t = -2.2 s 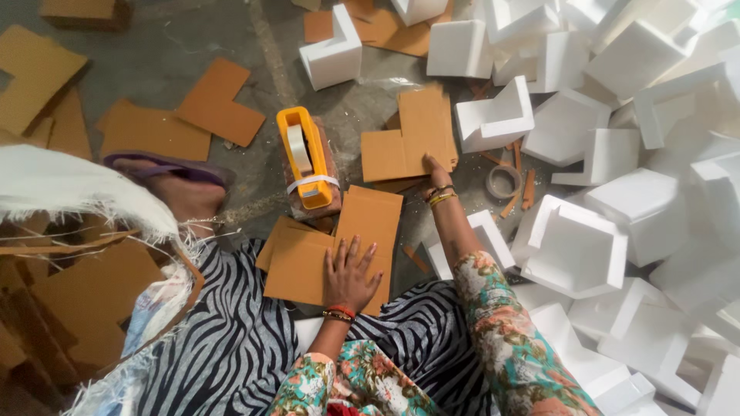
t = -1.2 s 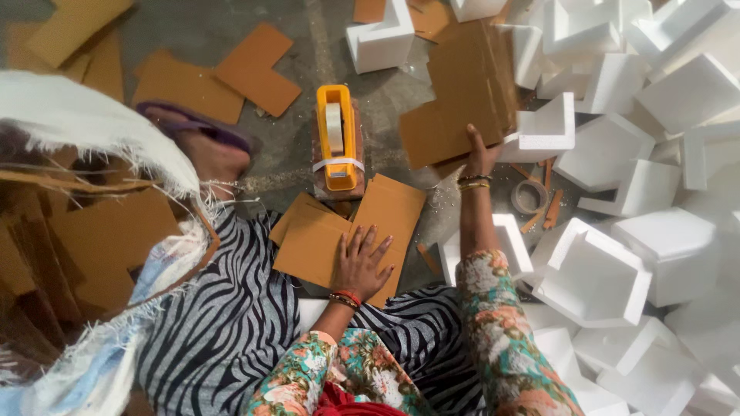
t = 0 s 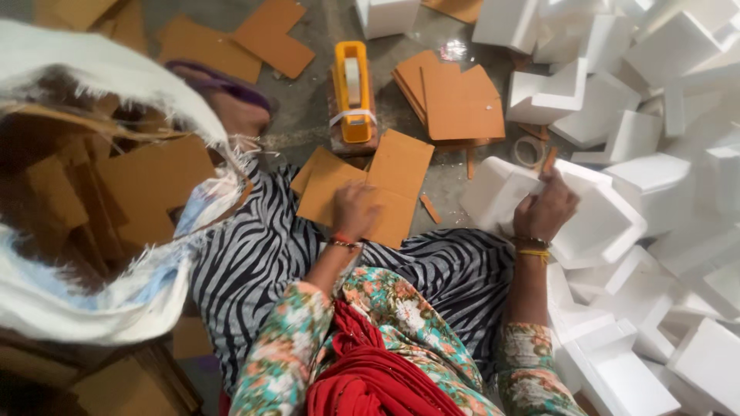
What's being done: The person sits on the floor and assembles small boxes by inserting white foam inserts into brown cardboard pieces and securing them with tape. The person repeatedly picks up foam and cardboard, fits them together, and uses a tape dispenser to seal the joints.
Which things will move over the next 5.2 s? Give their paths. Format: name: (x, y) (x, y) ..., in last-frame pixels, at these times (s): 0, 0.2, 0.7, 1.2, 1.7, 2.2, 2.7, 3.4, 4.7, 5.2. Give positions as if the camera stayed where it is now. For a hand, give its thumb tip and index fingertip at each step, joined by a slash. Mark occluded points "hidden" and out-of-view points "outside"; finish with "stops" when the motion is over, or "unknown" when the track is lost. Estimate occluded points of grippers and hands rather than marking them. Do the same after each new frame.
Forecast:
white foam corner piece: (499, 194) (433, 181) (366, 201) (361, 196) (364, 189) (369, 185) (364, 169) (371, 171) (380, 174) (379, 193)
L-shaped orange-brown cardboard piece: (462, 104) (462, 104) (462, 104) (462, 104) (462, 104) (452, 78) (376, 189) (375, 207) (381, 203) (497, 169)
left hand: (381, 206)/(374, 184) (334, 213)/(310, 188) (317, 181)/(307, 162) (349, 184)/(336, 174) (350, 181)/(343, 145) (351, 178)/(347, 139) (357, 170)/(356, 144) (358, 168)/(358, 146) (370, 169)/(355, 151) (378, 182)/(358, 154)
right hand: (537, 197)/(550, 166) (473, 181)/(468, 154) (389, 190)/(384, 167) (380, 181)/(375, 157) (409, 130)/(416, 103) (445, 116)/(448, 85) (405, 213)/(378, 193) (391, 233)/(366, 218) (381, 237)/(370, 214) (500, 213)/(517, 195)

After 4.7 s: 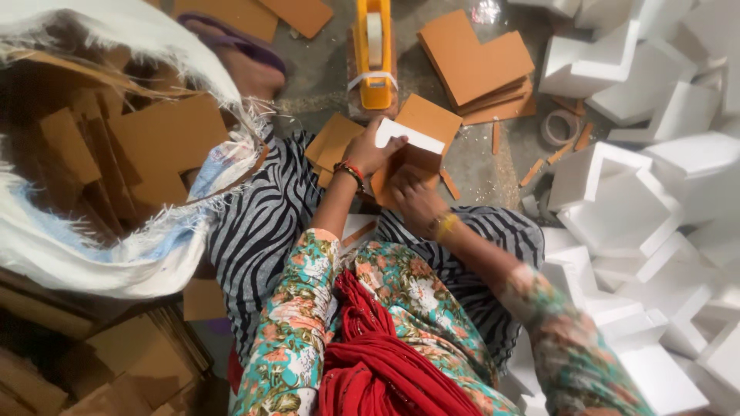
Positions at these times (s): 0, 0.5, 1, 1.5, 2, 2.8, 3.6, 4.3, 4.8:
white foam corner piece: (409, 143) (407, 163) (408, 164) (407, 166) (408, 166) (403, 159) (402, 165) (398, 137) (416, 149)
L-shaped orange-brown cardboard piece: (407, 173) (541, 147) (422, 79) (426, 92) (422, 102) (438, 89) (407, 107) (391, 143) (404, 164)
left hand: (402, 136)/(386, 116) (409, 152)/(389, 119) (400, 154)/(384, 118) (398, 152)/(388, 117) (397, 150)/(388, 121) (391, 146)/(380, 121) (391, 146)/(377, 120) (396, 140)/(392, 119) (402, 137)/(399, 117)
right hand: (406, 210)/(396, 185) (542, 195)/(564, 176) (455, 130)/(452, 120) (463, 133)/(461, 133) (464, 144)/(460, 138) (474, 140)/(469, 137) (446, 153)/(442, 145) (427, 189)/(411, 173) (403, 197)/(394, 180)

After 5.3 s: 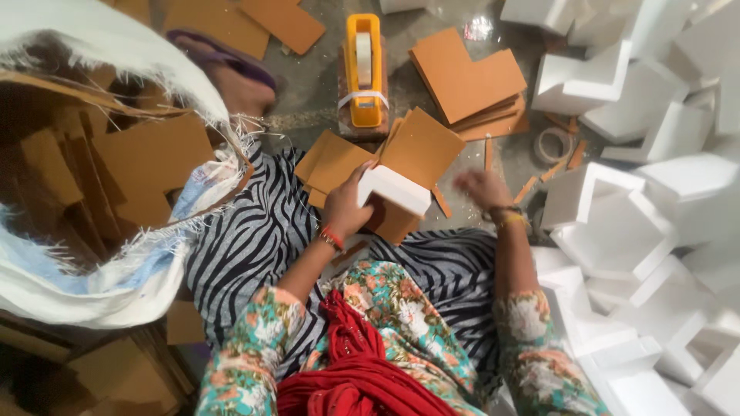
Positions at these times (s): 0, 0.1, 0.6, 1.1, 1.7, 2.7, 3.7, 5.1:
white foam corner piece: (393, 191) (392, 195) (348, 169) (349, 147) (362, 143) (347, 155) (345, 115) (372, 145)
L-shaped orange-brown cardboard piece: (391, 220) (390, 223) (358, 196) (348, 181) (360, 176) (359, 187) (349, 147) (365, 179)
L-shaped tan cardboard piece: (414, 153) (419, 142) (352, 151) (365, 139) hidden (338, 112) hidden hidden
left hand: (370, 201)/(368, 160) (369, 209)/(364, 168) (343, 184)/(316, 142) (345, 147)/(341, 133) (345, 153)/(351, 128) (314, 186)/(308, 167) (306, 92)/(306, 107) (369, 151)/(375, 135)
right hand: (458, 175)/(457, 183) (488, 136)/(467, 139) (370, 147)/(377, 155) (363, 78)/(368, 84) (374, 158)/(388, 143) (402, 173)/(389, 152) (380, 173)/(384, 159) (385, 156)/(390, 134)

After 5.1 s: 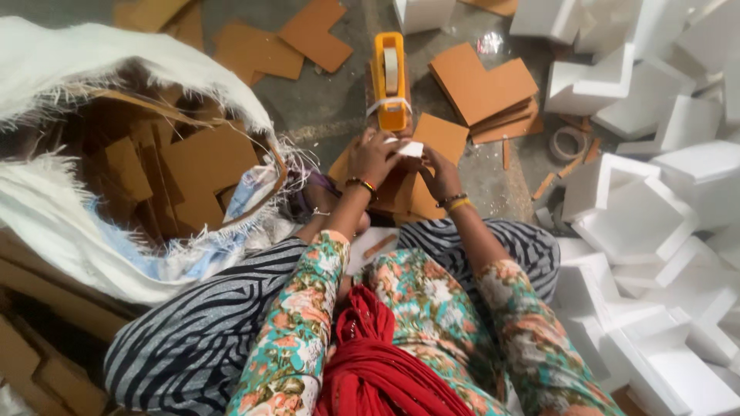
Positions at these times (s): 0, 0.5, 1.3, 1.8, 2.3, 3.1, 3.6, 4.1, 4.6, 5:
white foam corner piece: (405, 151) (401, 145) (403, 148) (405, 142) (404, 177) (392, 163) (406, 160) (398, 150) (405, 154) (409, 158)
L-shaped orange-brown cardboard piece: (400, 183) (397, 176) (399, 182) (399, 175) (397, 200) (397, 192) (395, 192) (397, 185) stops
L-shaped tan cardboard piece: hidden hidden hidden hidden (387, 156) (399, 147) hidden hidden hidden hidden
left hand: (402, 156)/(407, 141) (397, 151)/(404, 133) (389, 153)/(392, 132) (388, 149)/(396, 129) (387, 175)/(396, 164) (386, 153)/(381, 127) (404, 164)/(402, 152) (394, 148)/(392, 143) (399, 152)/(397, 143) (392, 162)/(396, 142)
right hand: (417, 161)/(420, 141) (427, 124)/(417, 128) (407, 165)/(418, 147) (402, 128)/(406, 130) (422, 155)/(413, 156) (421, 169)/(423, 144) (415, 166)/(413, 147) (406, 138)/(412, 145) (417, 133)/(407, 140) (406, 147)/(409, 145)

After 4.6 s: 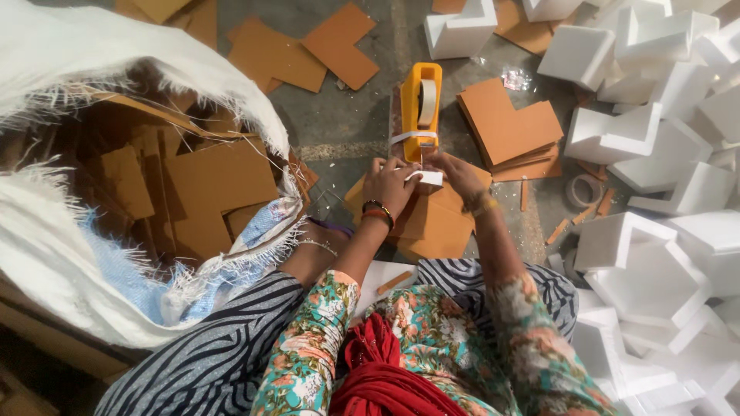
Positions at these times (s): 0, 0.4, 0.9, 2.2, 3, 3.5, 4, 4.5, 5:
white foam corner piece: (424, 179) (425, 181) (458, 218) (403, 202) (446, 250) hidden hidden hidden hidden
L-shaped orange-brown cardboard piece: (414, 210) (414, 210) (436, 238) hidden (443, 303) hidden hidden hidden hidden
L-shaped tan cardboard piece: hidden hidden (485, 242) (428, 223) (478, 273) hidden hidden hidden hidden
white woven sack of cardboard: (150, 179) (150, 179) (150, 179) (150, 179) (150, 179) (147, 214) (42, 250) (201, 236) (201, 236)
purple flip-flop: hidden hidden hidden hidden hidden hidden (284, 267) (268, 307) (251, 350)
left hand: (419, 177)/(417, 167) (410, 186)/(417, 167) (431, 213)/(421, 194) (425, 205)/(403, 189) (438, 311)/(458, 264) (255, 194)/(244, 177) (139, 139)/(115, 112) (162, 263)/(154, 219) (252, 340)/(234, 348)
right hand: (436, 157)/(424, 162) (421, 167)/(422, 164) (502, 206)/(488, 201) (411, 152)/(418, 161) (453, 227)/(442, 220) (543, 131)/(537, 121) (381, 209)/(376, 208) (359, 258)/(350, 246) (415, 216)/(412, 214)

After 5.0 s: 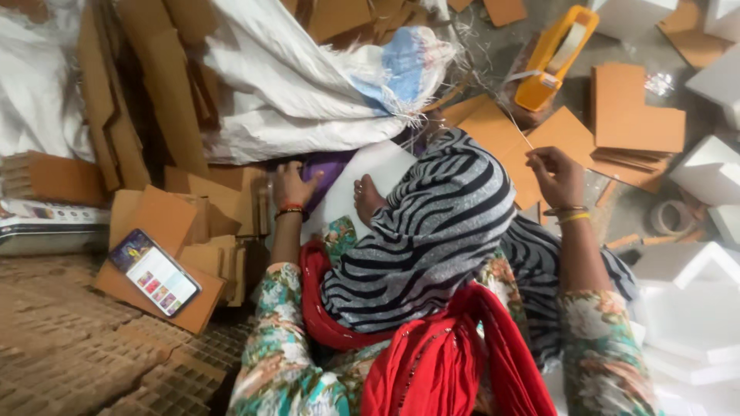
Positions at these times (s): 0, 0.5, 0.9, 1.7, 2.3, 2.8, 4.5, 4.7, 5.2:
purple flip-flop: (318, 176) (271, 119) (521, 159) (527, 150) (523, 147) (530, 191) (526, 263) (528, 264) (535, 258)
white foam corner piece: (708, 171) (708, 171) (708, 171) hidden hidden hidden (647, 201) (591, 213) (608, 179)
left hand: (322, 170)/(304, 167) (313, 107)/(308, 108) (581, 198)/(589, 190) (496, 143)/(515, 131) (489, 178)/(502, 150) (482, 205)/(498, 185) (541, 273)/(521, 255) (533, 279)/(512, 260) (486, 254)/(471, 236)
right hand: (531, 159)/(529, 156) (551, 180)/(553, 171) (561, 175)/(580, 154) (527, 158)/(538, 148) (522, 169)/(521, 170) (580, 213)/(585, 210) (645, 255)/(697, 243) (596, 240)/(631, 237) (620, 197)/(649, 187)

